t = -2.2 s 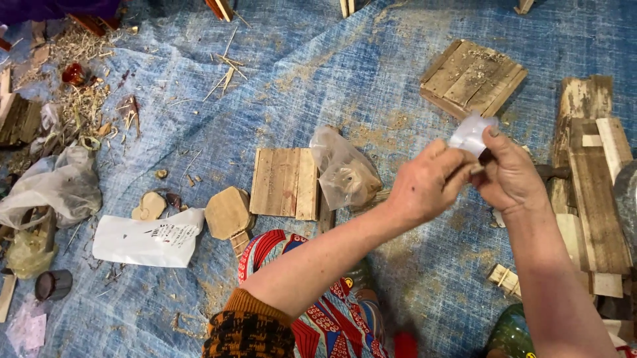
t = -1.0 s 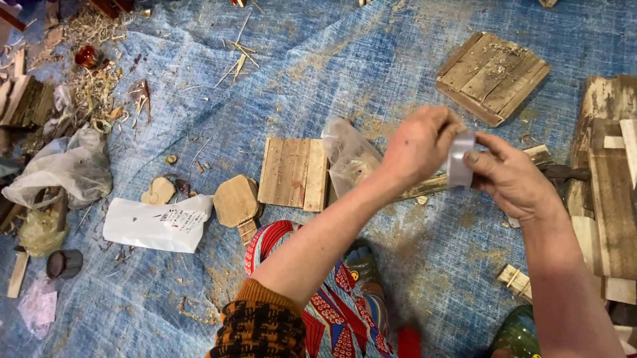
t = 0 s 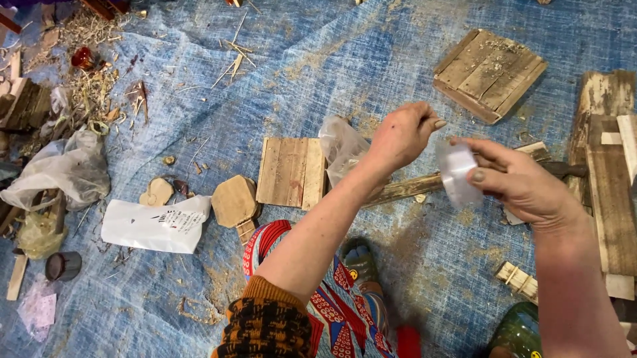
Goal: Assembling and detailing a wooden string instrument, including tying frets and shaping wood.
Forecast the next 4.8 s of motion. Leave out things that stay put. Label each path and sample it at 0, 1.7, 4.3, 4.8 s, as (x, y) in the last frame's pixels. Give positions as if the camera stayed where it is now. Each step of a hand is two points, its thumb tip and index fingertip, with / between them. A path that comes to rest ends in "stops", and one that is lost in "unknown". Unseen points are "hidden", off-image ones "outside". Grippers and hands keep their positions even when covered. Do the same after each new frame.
round spool of clear line: (459, 174) (237, 105) (232, 267) (232, 267)
left hand: (441, 122)/(428, 129) (227, 115)/(230, 104) (279, 218)/(283, 230) (286, 198)/(292, 211)

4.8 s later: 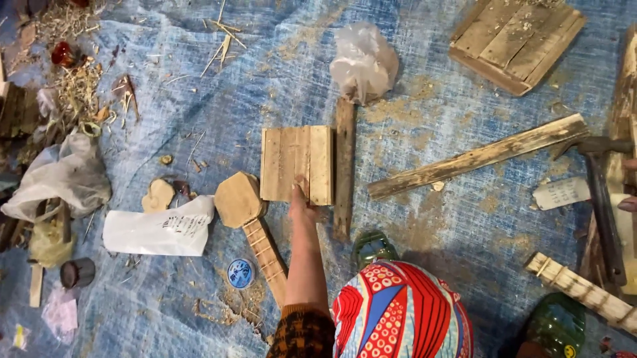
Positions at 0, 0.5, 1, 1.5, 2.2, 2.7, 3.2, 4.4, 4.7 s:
thin square wooden panel: (297, 165) (310, 154) (318, 133) (343, 138) (404, 135) (490, 133) (485, 147) (496, 182) (496, 182)
long weathered wooden slat: (478, 156) (478, 156) (478, 156) (479, 168) (624, 163) outside outside (496, 195) (496, 195)
left hand: (292, 184)/(299, 196) (291, 174)/(293, 172) (270, 166)/(267, 181) (281, 183)/(275, 185) (326, 178)/(312, 178) (431, 141)/(419, 142) (415, 155)/(412, 151) (347, 190)/(342, 183) (364, 176)/(359, 164)

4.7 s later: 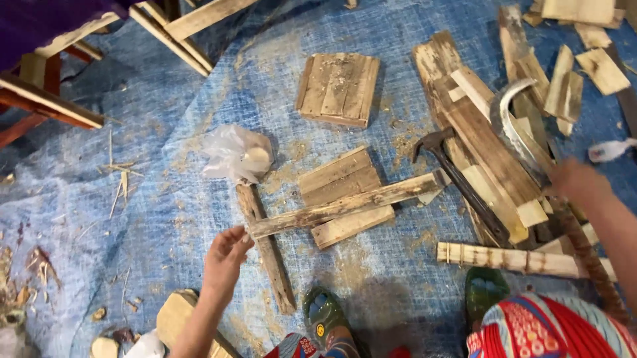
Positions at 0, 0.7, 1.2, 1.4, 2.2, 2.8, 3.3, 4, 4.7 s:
long-handled sickle: (552, 194) (525, 226) (507, 225) stops
narrow pale wooden plank: (491, 114) (491, 114) (491, 114) (491, 114) (509, 119) (484, 120) stops
wide brown wooden plank: (490, 151) (490, 151) (490, 151) (490, 151) (490, 151) (490, 151) (490, 151) (511, 152) (534, 141)
left hand: (247, 239)/(245, 231) (327, 277)/(328, 258) (319, 269)/(320, 254) (320, 271)/(322, 256) (321, 270)/(324, 258) (320, 272)/(322, 259) (321, 271)/(325, 258) stops
right hand: (546, 193)/(557, 179) (523, 234)/(521, 213) (498, 226)/(497, 208) (512, 181)/(526, 198) (540, 191)/(547, 189) (550, 204)/(565, 203) (548, 210)/(561, 210) (521, 188)/(536, 184) (528, 203)/(540, 204)

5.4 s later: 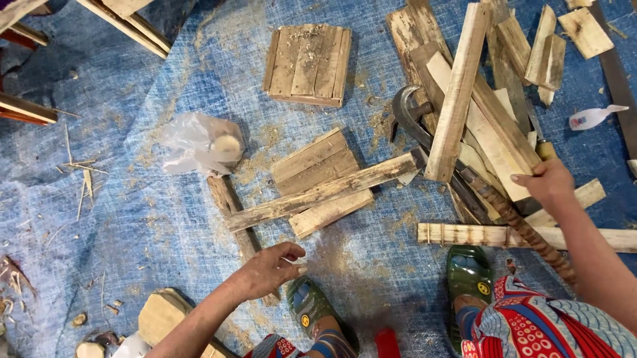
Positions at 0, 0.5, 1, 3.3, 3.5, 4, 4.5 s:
long-handled sickle: (485, 191) (485, 191) (485, 191) (485, 191) (485, 191) (485, 191) (521, 209)
wide pale wooden plank: (483, 129) (500, 131) (544, 84) hidden (496, 103) stops
left hand: (298, 272)/(302, 255) (301, 269)/(302, 254) (296, 266)/(299, 252) (271, 280)/(263, 275) (268, 290)/(257, 284) (255, 290)/(248, 276) unknown
right hand: (514, 178)/(537, 177) (561, 159)/(563, 162) (561, 150)/(570, 148) (499, 227)/(506, 220) (476, 242)/(479, 217) (447, 255)/(445, 224) (514, 222)/(540, 198)

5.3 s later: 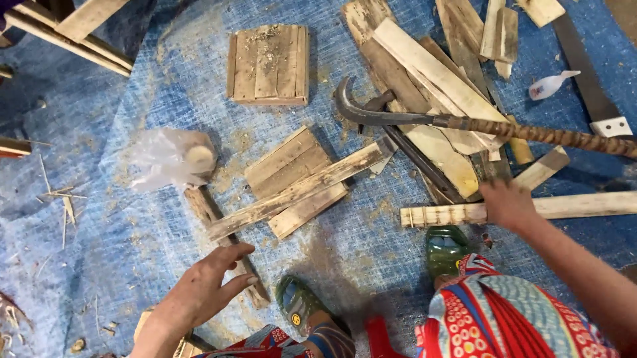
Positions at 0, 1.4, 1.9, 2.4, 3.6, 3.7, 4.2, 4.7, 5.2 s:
fretted wooden neck: (523, 209) (225, 168) (270, 188) (302, 202) (247, 196) (247, 194) (260, 196) (271, 196) (303, 214)
left hand: (252, 278)/(252, 248) (232, 180)/(230, 167) (239, 181)/(233, 167) (237, 182)/(213, 169) (257, 184)/(254, 176) (259, 184)/(255, 177) (267, 186)/(260, 177) (263, 179)/(256, 173) (287, 190)/(278, 185)
right hand: (492, 195)/(489, 183) (241, 215)/(236, 170) (289, 220)/(287, 203) (306, 224)/(306, 217) (454, 235)/(456, 234) (456, 237)/(457, 233) (449, 232)/(451, 229) (443, 230)/(450, 224) (435, 227)/(441, 216)

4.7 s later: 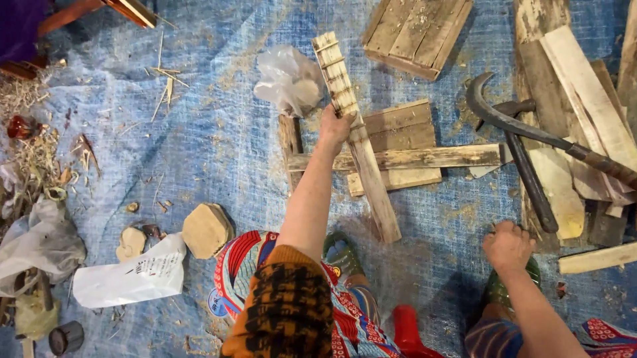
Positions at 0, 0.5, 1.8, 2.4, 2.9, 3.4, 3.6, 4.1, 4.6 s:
long-handled sickle: (592, 159) (592, 159) (592, 159) (592, 159) (594, 149) (569, 147) (573, 155) (492, 200) (474, 240)
fretted wooden neck: (356, 134) (370, 166) (371, 179) stops
small thin wooden stick: hidden hidden (430, 86) (413, 70) (388, 89) (380, 69) (384, 61) (373, 53) (382, 47)
left hand: (352, 116)/(345, 109) (361, 139)/(352, 131) (411, 100)/(419, 88) (406, 86)/(403, 83) (389, 91)/(394, 90) (382, 76)/(395, 67) (384, 66)/(395, 57) (373, 61)/(369, 39) (385, 51)/(381, 35)
right hand: (492, 236)/(502, 233) (489, 229)/(499, 221) (525, 238)/(527, 240) (428, 187)/(428, 180) (487, 123)/(492, 115) (516, 126)/(528, 110) (506, 112)/(512, 85) (414, 104)/(407, 33) (380, 133)/(388, 49)

